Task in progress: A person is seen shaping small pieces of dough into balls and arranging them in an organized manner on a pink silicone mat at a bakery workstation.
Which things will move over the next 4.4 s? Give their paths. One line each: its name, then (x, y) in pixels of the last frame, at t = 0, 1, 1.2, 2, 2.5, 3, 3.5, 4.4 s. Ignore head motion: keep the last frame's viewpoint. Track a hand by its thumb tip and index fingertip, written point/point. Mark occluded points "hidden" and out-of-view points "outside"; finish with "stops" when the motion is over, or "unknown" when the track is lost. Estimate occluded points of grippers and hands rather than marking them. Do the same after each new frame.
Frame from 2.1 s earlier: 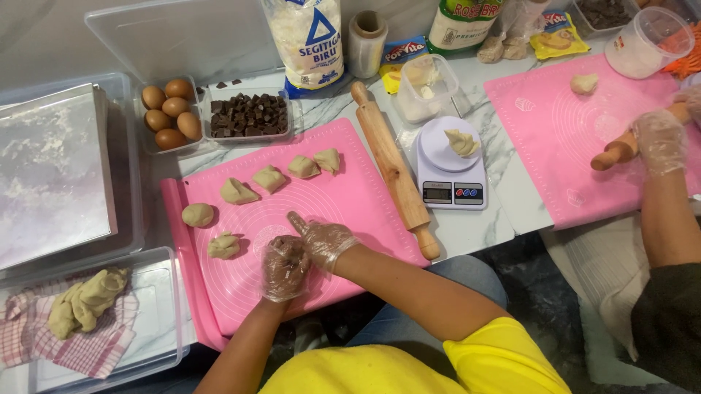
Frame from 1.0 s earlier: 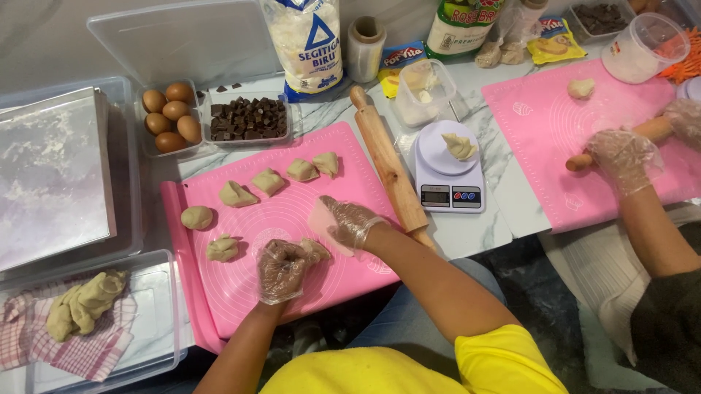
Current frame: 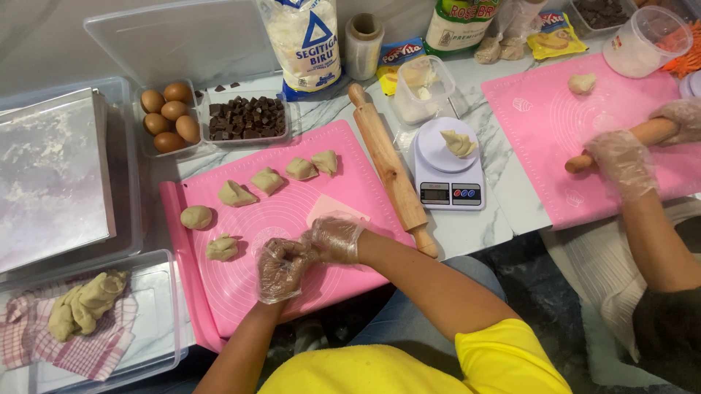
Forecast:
wedge-shaped dough piece: (458, 143) (458, 143) (458, 143) (449, 142) (445, 141) (447, 143) (447, 143) (459, 128)
left hand: (305, 256)/(304, 248) (310, 251)/(292, 235) (311, 257)/(293, 243) (305, 263)/(294, 253) stops
right hand: (312, 259)/(317, 251) (301, 255)/(300, 237) (297, 264)/(297, 249) (418, 136)/(423, 133) (450, 135)/(462, 134) (460, 122)/(464, 118) (472, 123)/(473, 119) (445, 126)/(458, 122)

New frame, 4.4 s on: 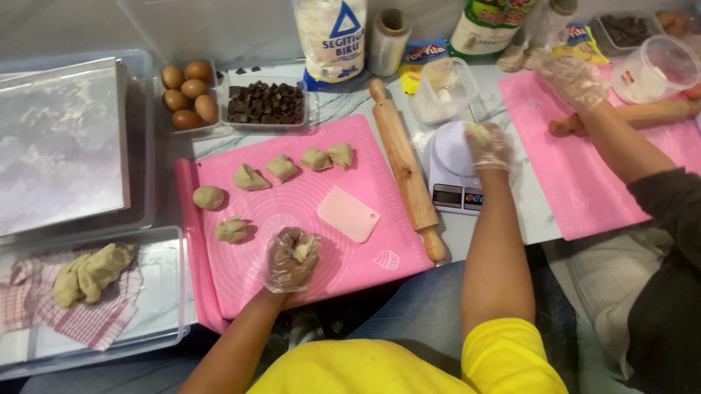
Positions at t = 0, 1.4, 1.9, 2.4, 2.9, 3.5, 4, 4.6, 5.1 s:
wedge-shaped dough piece: (476, 134) (368, 189) (335, 183) (296, 200) (276, 211) stops
rounded dough lump: (303, 250) (304, 248) (302, 248) (300, 247) (302, 243) (303, 236) (328, 203) (336, 204) (343, 194)
left hand: (313, 247)/(301, 239) (314, 245)/(302, 240) (311, 245)/(300, 240) (307, 243)/(298, 235) (316, 243)/(304, 237) (306, 239)/(293, 228) (313, 237)/(297, 222) (318, 235)/(304, 221) (324, 236)/(316, 221)
right hand: (463, 131)/(476, 128) (387, 141)/(372, 165) (350, 168)/(354, 164) (319, 185)/(302, 175) (334, 179)/(326, 169) (303, 256)/(295, 219) (325, 204)/(317, 196) (322, 198)/(320, 190) (327, 188)/(325, 193)

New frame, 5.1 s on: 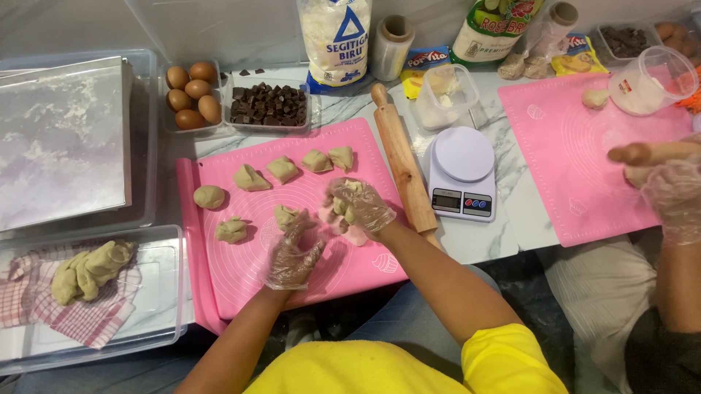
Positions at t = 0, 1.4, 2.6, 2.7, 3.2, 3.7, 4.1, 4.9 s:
pink plastic dough scraper: (347, 223) (347, 223) (347, 223) (347, 223) (344, 215) (349, 208) (330, 219) (320, 224)
rounded dough lump: (345, 198) (306, 243) (301, 247) (294, 238) (310, 238) (316, 234) (317, 237) (323, 243)
left hand: (325, 240)/(317, 224) (315, 254)/(304, 235) (335, 261)/(304, 206) (317, 247)/(292, 208) (327, 249)/(302, 215) (325, 244)/(315, 218) (306, 238)/(296, 216) (318, 240)/(313, 229)
right hand: (330, 192)/(328, 196) (287, 254)/(286, 224) (306, 228)/(304, 218) (312, 222)/(310, 210) (329, 231)/(336, 194) (347, 201)/(347, 180) (326, 209)/(329, 189) (314, 206)/(322, 213)

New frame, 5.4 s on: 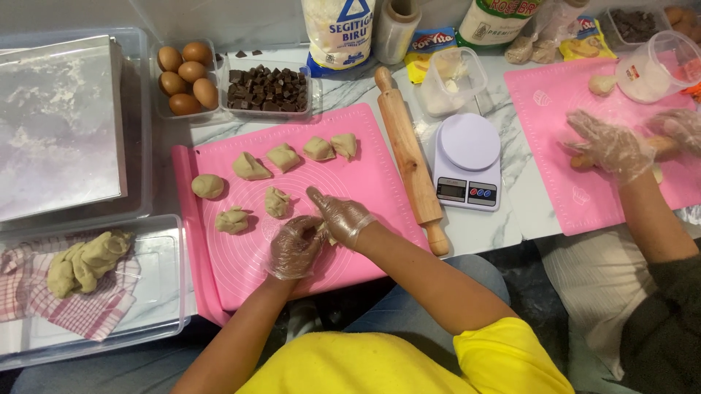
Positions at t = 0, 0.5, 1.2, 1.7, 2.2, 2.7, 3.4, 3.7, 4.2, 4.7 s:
pink plastic dough scraper: (323, 211) (334, 210) (361, 213) (361, 213) (361, 213) (361, 213) (361, 213) (339, 215) (350, 197) (354, 197)
rounded dough lump: (325, 233) (326, 234) (332, 224) (491, 116) (479, 143) stops
small dough offcut: hidden hidden (288, 236) (291, 229) (292, 230) (292, 229) (287, 230) (306, 225) (339, 217) (339, 223)
left hand: (323, 234)/(321, 220) (329, 234)/(322, 223) (312, 231)/(301, 219) (308, 230)/(301, 219) (310, 230)/(303, 219) (310, 230)/(303, 220) (307, 225)/(296, 218) (309, 216)/(294, 203) (323, 227)/(318, 200) (337, 235)/(332, 223)
right hand: (299, 195)/(318, 208) (326, 203)/(328, 171) (320, 232)/(310, 217) (480, 118)/(498, 102) (474, 130)/(488, 121) (490, 117)/(503, 115) (430, 133)/(442, 120) (337, 247)/(330, 201) (363, 190)/(356, 175) (361, 207)/(357, 189)

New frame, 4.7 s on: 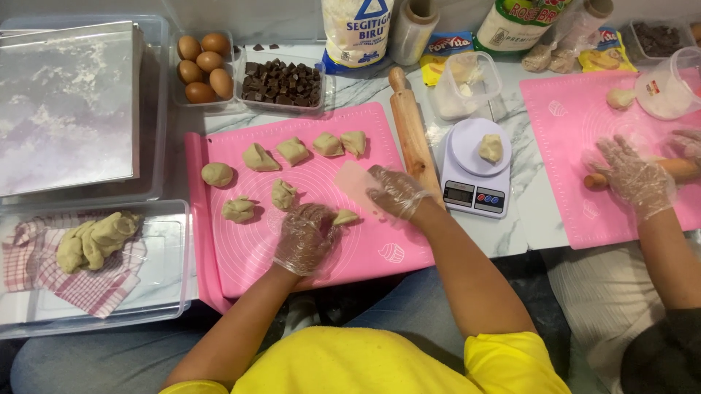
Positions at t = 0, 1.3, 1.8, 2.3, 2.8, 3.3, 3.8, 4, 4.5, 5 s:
pink plastic dough scraper: (359, 188) (374, 199) (383, 209) (345, 197) (337, 199) (333, 202) (348, 207) (369, 194) (396, 183) (396, 183)
small dough offcut: (344, 218) (343, 220) (343, 219) (342, 219) (337, 224) (338, 225) (339, 227) (337, 227) (329, 227) (329, 226)
tiny dough offcut: hidden hidden hidden hidden hidden hidden hidden (349, 217) (349, 217) (358, 197)
right hand: (366, 203)/(364, 185) (376, 211)/(366, 170) (384, 203)/(380, 187) (341, 202)/(339, 190) (332, 200)/(326, 191) (333, 181)/(337, 192) (341, 188)/(327, 197) (371, 160)/(365, 159) (346, 202)/(346, 181) (358, 194)/(352, 198)

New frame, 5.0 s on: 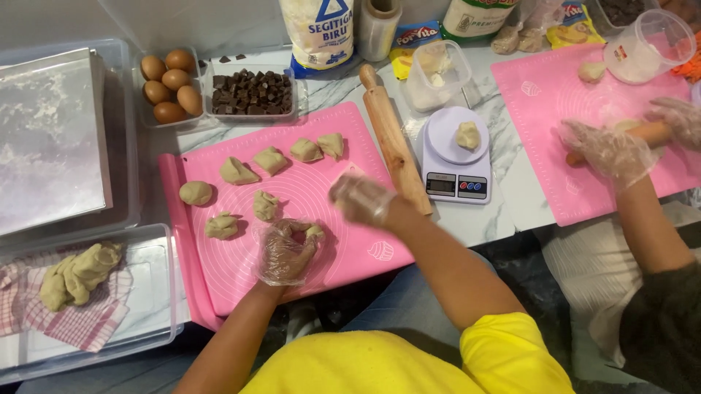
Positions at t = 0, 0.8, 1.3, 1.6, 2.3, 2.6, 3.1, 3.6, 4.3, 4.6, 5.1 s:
right hand: (341, 198)/(336, 201) (466, 134)/(478, 125) (459, 133)/(478, 122) (470, 122)/(483, 112) (465, 132)/(471, 121) (468, 129)/(473, 120) (476, 124)/(478, 124) (473, 132)/(471, 127) (470, 131)/(475, 129) (471, 133)/(479, 132) (479, 134)/(484, 136)

